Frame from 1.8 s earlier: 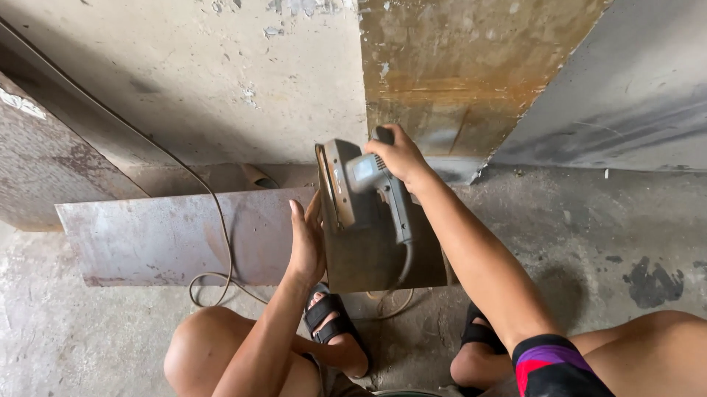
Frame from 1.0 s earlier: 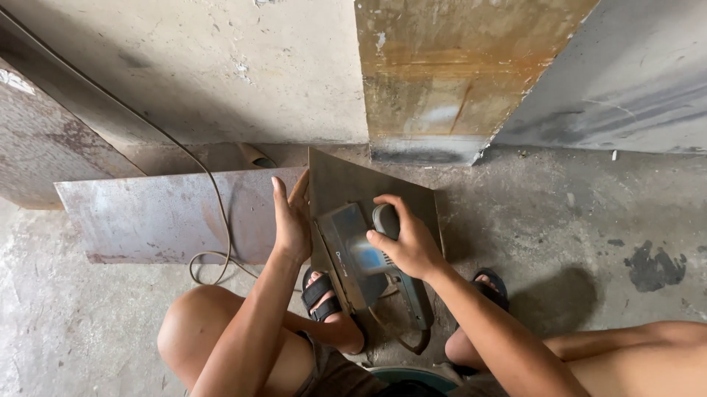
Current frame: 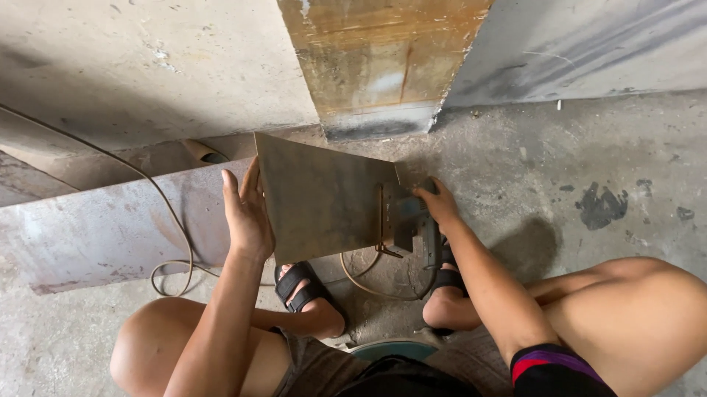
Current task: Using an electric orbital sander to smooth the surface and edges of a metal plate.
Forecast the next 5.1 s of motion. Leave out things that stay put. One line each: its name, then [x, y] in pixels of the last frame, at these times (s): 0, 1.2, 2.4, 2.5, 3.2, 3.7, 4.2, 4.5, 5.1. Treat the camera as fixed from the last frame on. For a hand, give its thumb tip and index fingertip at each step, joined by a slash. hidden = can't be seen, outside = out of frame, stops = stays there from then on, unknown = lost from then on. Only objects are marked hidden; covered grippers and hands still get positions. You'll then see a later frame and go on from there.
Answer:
gray electric orbital sander: [409, 215] [506, 191] [400, 205] [390, 209] [376, 214] [371, 168] [363, 159] [339, 202] [331, 202]
dark metal plate: [326, 198] [338, 198] [322, 212] [319, 207] [331, 199] [323, 209] [324, 214] [294, 224] [288, 224]
left hand: [222, 171]/[262, 155] [262, 193]/[257, 218] [297, 188]/[272, 195] [292, 184]/[274, 185] [314, 179]/[306, 151] [301, 182]/[295, 171] [288, 193]/[283, 180] [258, 205]/[251, 197] [254, 208]/[248, 203]
right hand: [411, 186]/[432, 178] [557, 188]/[523, 167] [421, 220]/[435, 191] [412, 222]/[423, 194] [389, 193]/[399, 179] [389, 144]/[398, 135] [374, 129]/[386, 122] [344, 173]/[358, 161] [335, 163]/[349, 161]

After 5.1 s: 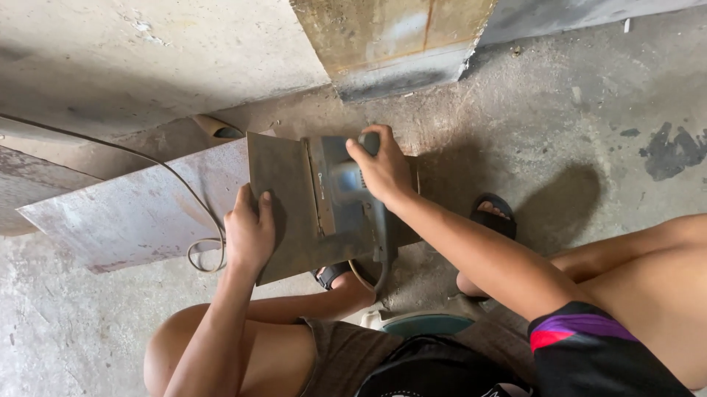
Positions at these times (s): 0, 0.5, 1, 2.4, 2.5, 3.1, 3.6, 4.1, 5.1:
gray electric orbital sander: [347, 184] [352, 208] [356, 204] [377, 168] [374, 190] [355, 211] [343, 217] [330, 209] [329, 227]
dark metal plate: [304, 210] [304, 207] [308, 205] [317, 209] [315, 206] [305, 206] [294, 205] [284, 201] [288, 180]
left hand: [265, 197]/[258, 191] [268, 194]/[261, 190] [270, 192]/[263, 190] [270, 189]/[262, 189] [270, 188]/[264, 185] [234, 193]/[256, 179] [227, 187]/[259, 173] [208, 179]/[256, 165] [206, 179]/[259, 152]
right hand: [347, 140]/[363, 134] [354, 171]/[370, 162] [363, 168]/[378, 160] [383, 131]/[399, 126] [376, 155]/[394, 150] [361, 178]/[371, 165] [347, 182]/[362, 170] [329, 166]/[348, 157] [335, 180]/[354, 169]

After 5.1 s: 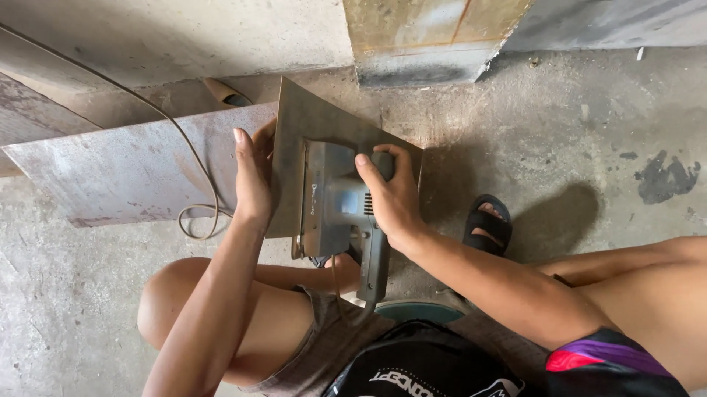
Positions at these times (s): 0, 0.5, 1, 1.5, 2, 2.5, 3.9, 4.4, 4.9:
gray electric orbital sander: [342, 202] [341, 180] [342, 170] [333, 194] [334, 182] [336, 161] [350, 197] [358, 179] [356, 191]
dark metal plate: [309, 149] [299, 159] [298, 167] [291, 165] [290, 167] [290, 180] [299, 166] [305, 173] [305, 175]
left hand: [231, 133]/[282, 118] [238, 134]/[285, 118] [237, 135]/[280, 116] [236, 133]/[280, 118] [237, 132]/[278, 114] [237, 134]/[277, 116] [243, 131]/[277, 114] [248, 135]/[273, 117] [260, 139]/[274, 118]
right hand: [357, 155]/[374, 148] [352, 128]/[370, 126] [359, 116]/[377, 117] [343, 144]/[362, 137] [341, 128]/[362, 124] [350, 102]/[370, 104] [359, 152]/[372, 144] [364, 133]/[379, 126] [360, 158]/[377, 137]

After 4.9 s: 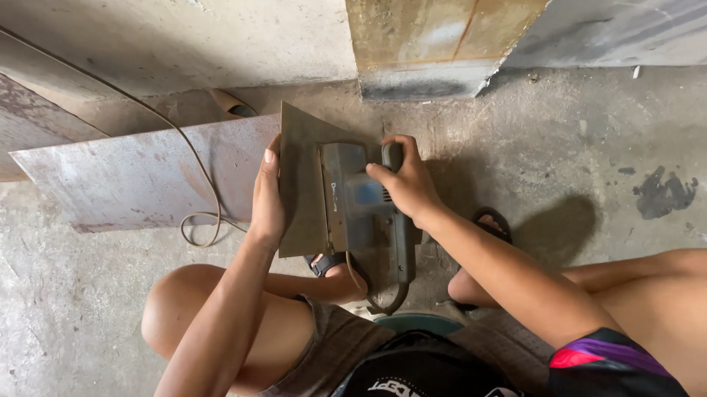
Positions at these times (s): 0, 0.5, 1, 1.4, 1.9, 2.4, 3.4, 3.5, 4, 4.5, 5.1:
gray electric orbital sander: [361, 198] [361, 174] [376, 173] [394, 184] [372, 184] [354, 185] [377, 179] [365, 175] [367, 174] [383, 185] [395, 192]
dark metal plate: [313, 182] [326, 194] [336, 194] [341, 193] [332, 196] [322, 196] [337, 190] [331, 189] [329, 187] [342, 189] [347, 193]
left hand: [270, 146]/[283, 126] [272, 147]/[284, 125] [297, 157]/[293, 125] [286, 168]/[288, 140] [285, 171]/[284, 141] [284, 165]/[283, 135] [296, 164]/[293, 129] [294, 163]/[292, 129] [290, 161]/[291, 129] [291, 156]/[295, 124] [283, 162]/[297, 130]
right hand: [366, 166]/[383, 146] [368, 145]/[377, 117] [379, 145]/[393, 125] [409, 159]/[421, 146] [381, 156]/[394, 137] [368, 158]/[379, 133] [389, 152]/[404, 137] [379, 147]/[395, 129] [379, 146]/[396, 127] [394, 159]/[408, 145] [412, 166]/[423, 152]

